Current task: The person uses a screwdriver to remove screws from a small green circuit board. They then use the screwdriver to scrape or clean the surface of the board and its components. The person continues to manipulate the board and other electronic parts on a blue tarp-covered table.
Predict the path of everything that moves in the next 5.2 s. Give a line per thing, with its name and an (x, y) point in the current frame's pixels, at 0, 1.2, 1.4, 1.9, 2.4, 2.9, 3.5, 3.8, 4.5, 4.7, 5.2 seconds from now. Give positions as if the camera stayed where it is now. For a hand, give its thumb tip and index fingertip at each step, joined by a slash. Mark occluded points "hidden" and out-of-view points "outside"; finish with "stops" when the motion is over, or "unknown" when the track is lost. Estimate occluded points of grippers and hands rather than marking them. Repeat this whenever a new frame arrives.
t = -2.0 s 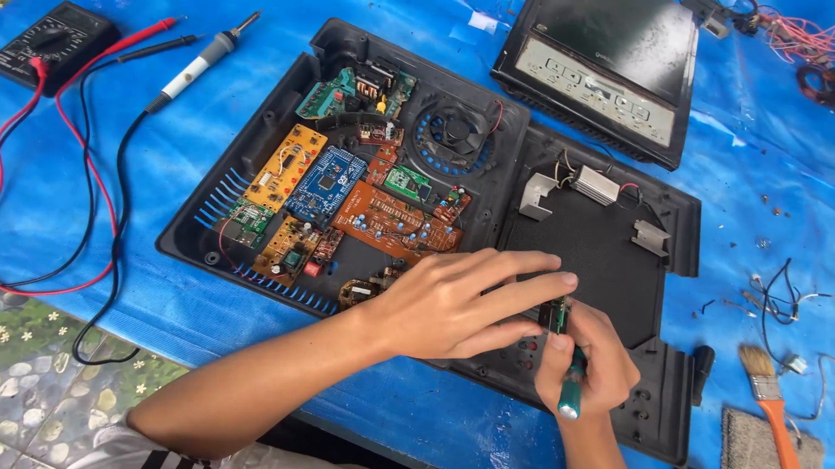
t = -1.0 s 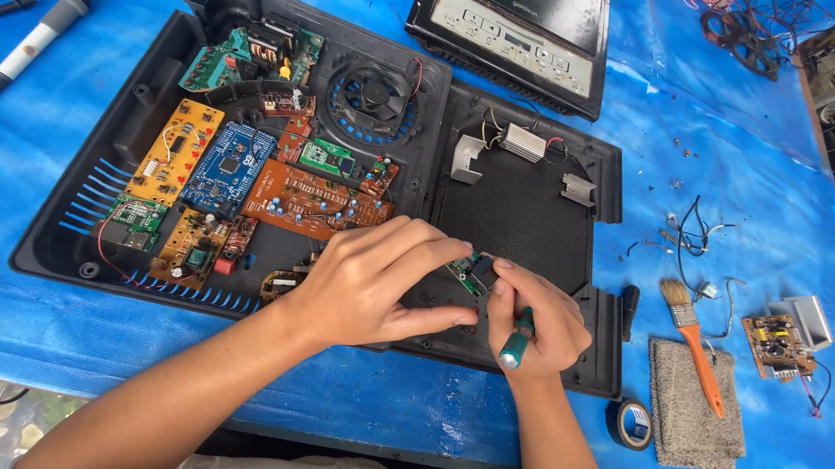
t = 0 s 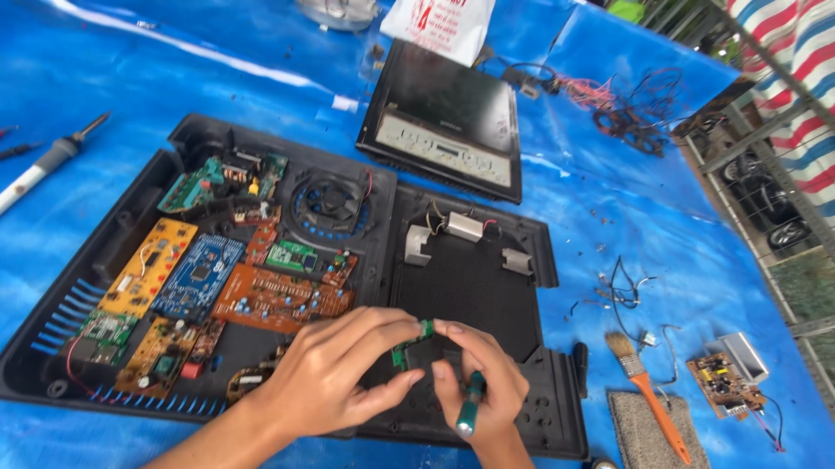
small green circuit board with black connector: (417, 347) (435, 351) (440, 356) (440, 355) (435, 356) (441, 358) (429, 352) (423, 351) (390, 308) (358, 279) (350, 266)
teal screwdriver: (471, 401) (474, 405) (472, 399) (472, 397) (469, 399) (471, 402) (466, 400) (461, 397) (533, 339) (487, 304) (427, 337)
left hand: (419, 371)/(420, 332) (414, 368)/(439, 329) (411, 372)/(439, 334) (413, 375)/(437, 338) (412, 378)/(426, 344) (417, 378)/(433, 347) (421, 376)/(415, 331) (425, 380)/(400, 345) (389, 322)/(384, 300) (365, 297)/(364, 284) (336, 262)/(305, 310)
right hand: (441, 364)/(448, 327) (436, 376)/(454, 329) (435, 387)/(450, 329) (431, 383)/(448, 332) (428, 384)/(436, 338) (429, 386)/(442, 335) (435, 378)/(455, 340) (424, 382)/(449, 340) (580, 335)/(542, 336) (495, 349)/(493, 321) (432, 363)/(444, 344)

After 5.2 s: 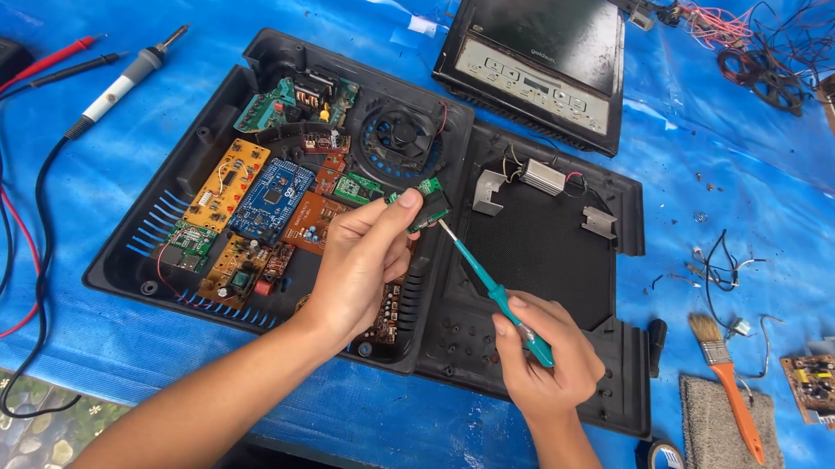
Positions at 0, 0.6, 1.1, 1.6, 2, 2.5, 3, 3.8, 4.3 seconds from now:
small green circuit board with black connector: (425, 207) (430, 212) (434, 226) (457, 259) (444, 258) (436, 255) (437, 256) stops
teal screwdriver: (497, 293) (491, 302) (510, 290) (533, 291) (526, 298) (508, 301) (510, 301) (529, 310) (523, 309)
left hand: (411, 201)/(374, 248) (412, 206)/(383, 258) (439, 231)/(410, 270) (467, 277)/(432, 292) (453, 273)/(431, 290) (446, 264)/(422, 281) (435, 256)/(432, 292) (426, 259)/(423, 281) (427, 256)/(423, 278)
right hand: (499, 322)/(516, 304) (497, 334)/(514, 314) (512, 314)/(524, 298) (554, 308)/(553, 286) (532, 310)/(548, 298) (522, 325)/(522, 299) (518, 307)/(525, 296) (542, 329)/(562, 315) (535, 328)/(551, 310)

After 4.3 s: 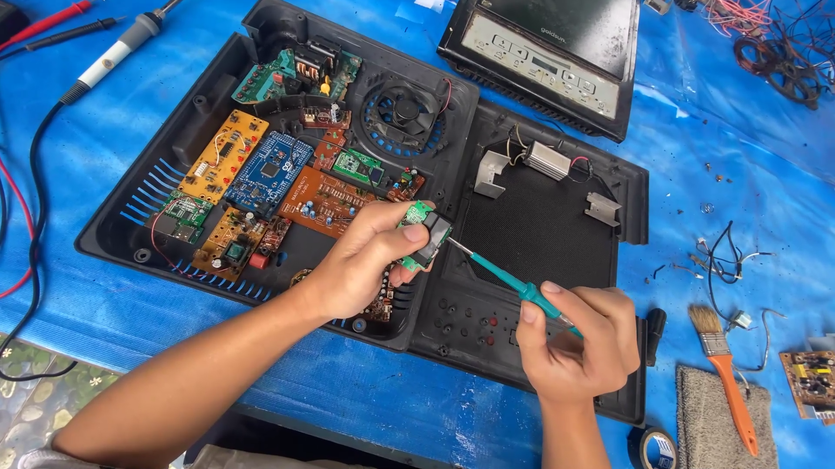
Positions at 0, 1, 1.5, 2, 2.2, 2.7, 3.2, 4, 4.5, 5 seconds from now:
small green circuit board with black connector: (428, 236) (428, 232) (428, 234) (422, 232) (426, 248) (422, 244) (422, 239) (420, 227) stops
teal screwdriver: (519, 288) (522, 287) (525, 287) (515, 289) (520, 294) (514, 288) (509, 286) (493, 300) (524, 301) (524, 296)
left hand: (423, 230)/(419, 254) (426, 230)/(411, 260) (432, 234)/(411, 266) (434, 240)/(393, 264) (441, 255)/(403, 275) (437, 252)/(395, 271) (433, 240)/(392, 266) (418, 213)/(392, 240) (415, 220)/(390, 269) (420, 223)/(400, 263)
right hand: (530, 308)/(548, 290) (529, 304)/(542, 288) (530, 304)/(546, 289) (530, 302)/(535, 286) (529, 310)/(538, 291) (529, 308)/(529, 285) (524, 309)/(524, 282) (503, 325)/(519, 297) (533, 327)/(550, 300) (529, 321)/(549, 297)

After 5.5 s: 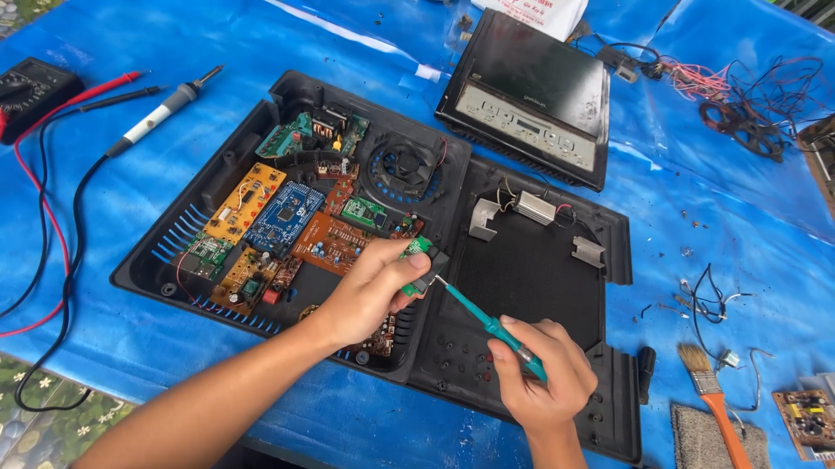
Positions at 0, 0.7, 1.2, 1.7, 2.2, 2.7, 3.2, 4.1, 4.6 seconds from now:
small green circuit board with black connector: (425, 263) (449, 281) (414, 251) (417, 265) (416, 242) (417, 236) (420, 240) (413, 243) (412, 245)
teal screwdriver: (492, 326) (538, 301) (521, 319) (491, 323) (492, 312) (491, 308) (488, 310) (526, 322) (488, 331)
left hand: (427, 256)/(405, 288) (455, 295)/(465, 261) (409, 254)/(434, 252) (415, 259)/(425, 284) (422, 246)/(428, 256) (422, 246)/(425, 259) (423, 247)/(417, 271) (409, 228)/(410, 283) (410, 231)/(406, 266)
right hand: (493, 343)/(506, 322) (533, 318)/(536, 301) (517, 333)/(540, 328) (495, 337)/(507, 329) (501, 334)/(505, 319) (500, 331)/(504, 314) (497, 330)/(497, 314) (532, 344)/(542, 327) (497, 355)/(510, 341)

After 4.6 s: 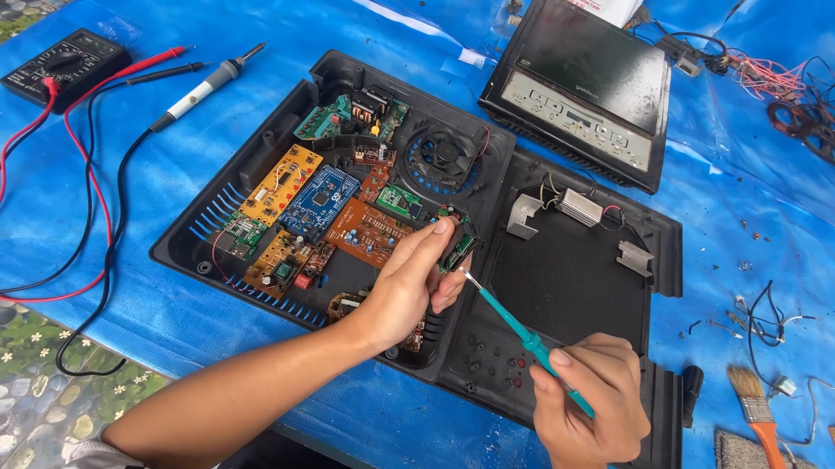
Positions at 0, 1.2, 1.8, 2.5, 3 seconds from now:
small green circuit board with black connector: (455, 242) (457, 241) (468, 237) (465, 236) (493, 230)
teal screwdriver: (530, 341) (523, 338) (531, 319) (533, 317) (567, 316)
left hand: (454, 228)/(447, 265) (451, 228)/(439, 260) (467, 245)/(471, 255) (464, 244)/(469, 254) (474, 249)/(472, 235)
right hand: (538, 368)/(554, 355) (533, 361)/(546, 352) (539, 345)/(553, 322) (534, 336)/(556, 319) (580, 340)/(586, 333)

